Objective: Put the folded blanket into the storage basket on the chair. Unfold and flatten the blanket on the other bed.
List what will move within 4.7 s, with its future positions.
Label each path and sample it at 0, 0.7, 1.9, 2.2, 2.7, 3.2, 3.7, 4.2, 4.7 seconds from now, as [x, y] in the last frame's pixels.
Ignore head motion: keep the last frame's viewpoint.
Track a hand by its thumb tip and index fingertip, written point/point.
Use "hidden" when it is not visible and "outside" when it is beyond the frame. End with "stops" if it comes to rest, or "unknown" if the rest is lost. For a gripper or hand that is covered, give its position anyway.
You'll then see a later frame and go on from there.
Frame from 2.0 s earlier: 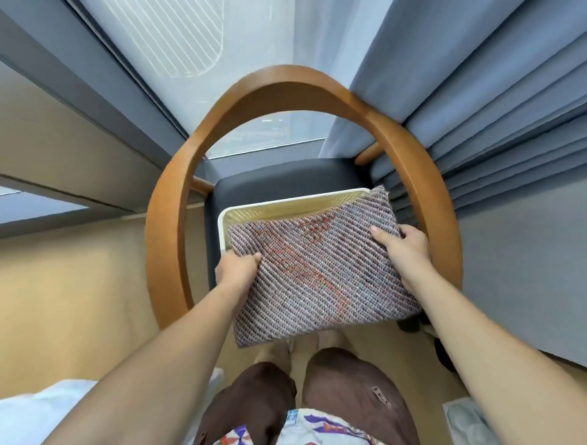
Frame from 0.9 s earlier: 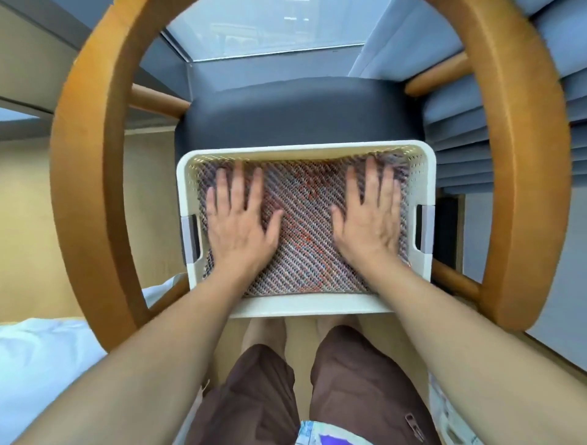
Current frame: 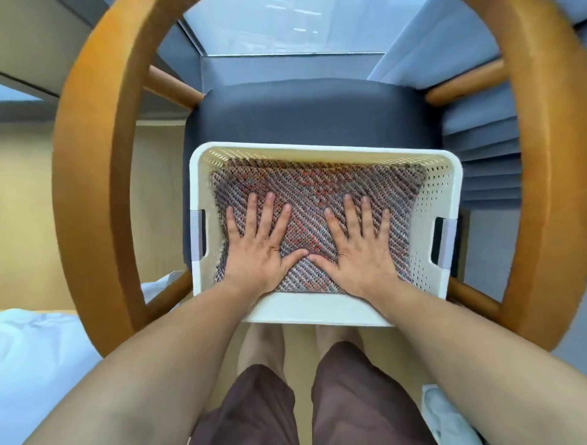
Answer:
gray and orange woven blanket: [314, 226] outside hidden hidden hidden hidden hidden hidden hidden
left hand: [306, 250]/[284, 202] outside outside outside outside outside outside outside outside
right hand: [313, 255]/[331, 206] [11, 369]/[3, 206] outside outside outside outside outside outside outside

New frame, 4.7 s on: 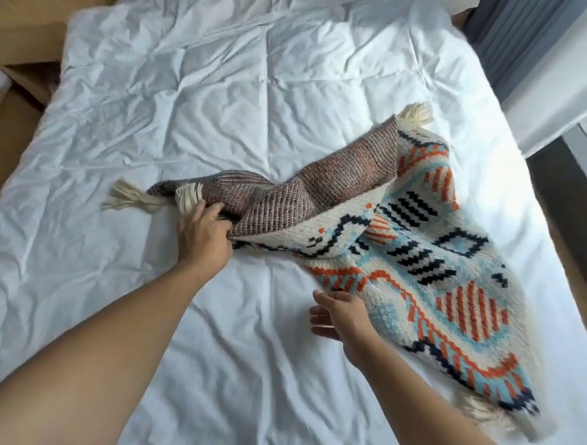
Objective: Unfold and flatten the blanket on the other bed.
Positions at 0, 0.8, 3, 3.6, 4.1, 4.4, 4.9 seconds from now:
geometric patterned blanket with tassels: [365, 239] [337, 197] [241, 346] [290, 318] [334, 328] [373, 341] [335, 315]
left hand: [224, 244]/[228, 227] [221, 202]/[223, 201] outside outside/[334, 411] outside/[433, 408] outside/[440, 406] [446, 346]/[436, 323]
right hand: [313, 295]/[313, 304] [306, 253]/[309, 255] outside outside/[427, 439] [553, 431]/[521, 406] outside [518, 315]/[522, 304]

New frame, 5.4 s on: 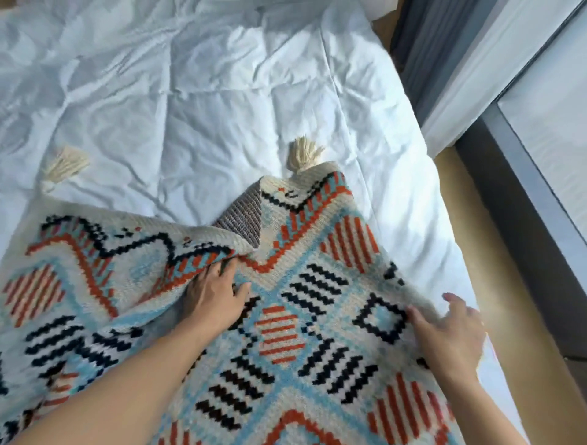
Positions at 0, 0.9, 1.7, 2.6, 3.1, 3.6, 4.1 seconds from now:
geometric patterned blanket with tassels: [220, 335] [229, 300] [197, 332] [153, 310] [67, 377] [42, 405] [109, 378]
left hand: [248, 277]/[232, 251] [259, 271]/[226, 216] [65, 232]/[31, 229] outside outside outside outside
right hand: [409, 307]/[440, 302] [395, 144]/[415, 136] [177, 258]/[201, 243] [111, 269]/[144, 249] outside/[49, 425] outside outside

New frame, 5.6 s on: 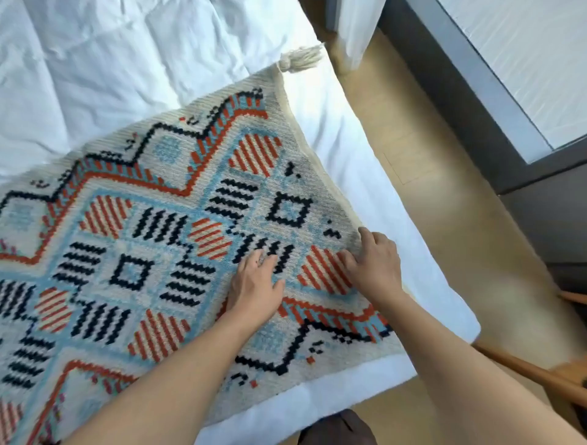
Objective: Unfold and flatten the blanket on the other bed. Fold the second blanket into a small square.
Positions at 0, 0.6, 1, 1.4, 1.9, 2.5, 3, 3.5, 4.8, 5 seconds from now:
geometric patterned blanket with tassels: [151, 266] [140, 270] [138, 279] [127, 277] [141, 270] [69, 309] outside outside [3, 375] [3, 375]
left hand: [281, 276]/[272, 251] [255, 320]/[243, 290] [348, 321]/[338, 320] [277, 316]/[271, 291] [218, 276]/[213, 266] [50, 353]/[56, 357] outside outside outside outside
right hand: [345, 250]/[358, 232] [369, 278]/[396, 273] [342, 307]/[349, 324] [321, 217]/[330, 226] [251, 106]/[267, 118] outside outside [63, 401]/[88, 364] outside/[78, 410] outside

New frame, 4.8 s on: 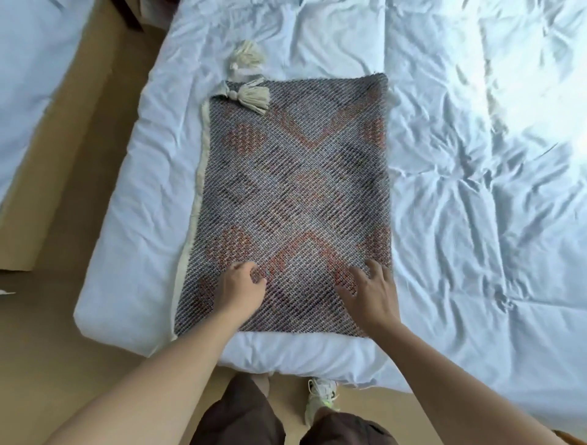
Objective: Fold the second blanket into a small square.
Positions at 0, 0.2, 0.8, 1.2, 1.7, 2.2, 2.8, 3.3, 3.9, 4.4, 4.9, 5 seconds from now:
geometric patterned blanket with tassels: [293, 206] [293, 206] [281, 175] [279, 172] [290, 206] [290, 200] [286, 244] [262, 258] [267, 209] [305, 170] [308, 181] [308, 181]
left hand: [264, 276]/[255, 262] [238, 225]/[230, 216] [210, 138]/[205, 141] [214, 126]/[212, 139] [203, 224]/[189, 238] [197, 303]/[192, 305] [179, 342]/[170, 352] [127, 336]/[120, 336] [114, 214]/[100, 223] [186, 117]/[189, 118] [216, 121]/[218, 125] [210, 126]/[210, 129]
right hand: [335, 284]/[350, 265] [293, 221]/[307, 202] [224, 92]/[220, 76] [226, 57]/[234, 42] [347, 253]/[370, 241] [358, 319]/[391, 300] [391, 366]/[393, 375] [407, 387]/[408, 396] [444, 263]/[439, 257] [409, 113]/[411, 126] [377, 113]/[390, 110] [351, 108]/[363, 99]

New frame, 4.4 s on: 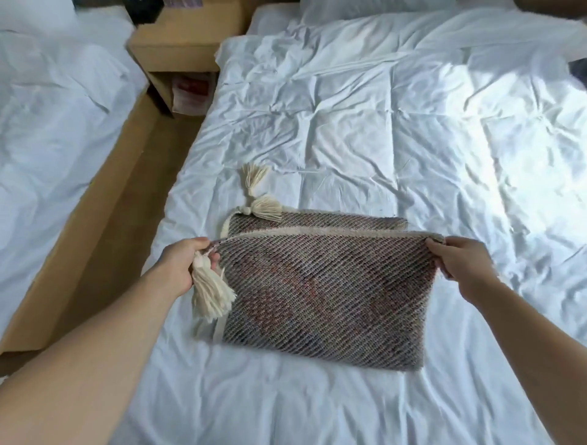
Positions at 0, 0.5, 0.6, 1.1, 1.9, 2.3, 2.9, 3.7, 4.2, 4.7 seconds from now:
geometric patterned blanket with tassels: [323, 289] [325, 279] [324, 279] [315, 276] [318, 278] [318, 259] [315, 260] [303, 301] [293, 294] [241, 292]
left hand: [210, 244]/[212, 245] [236, 227]/[238, 229] [230, 230]/[230, 231] [234, 208]/[218, 193] [235, 215]/[235, 212] [239, 231]/[215, 220] [234, 298]/[231, 294] [355, 395]/[345, 327] [338, 358]/[339, 339] [202, 342]/[204, 336]
right hand: [426, 241]/[430, 252] [392, 222]/[405, 217] [366, 218]/[377, 208] [342, 248]/[359, 235] [397, 225]/[400, 232] [384, 265]/[399, 273] [399, 323]/[397, 325] [368, 339]/[369, 345] [363, 260]/[370, 268] [224, 237]/[233, 231]

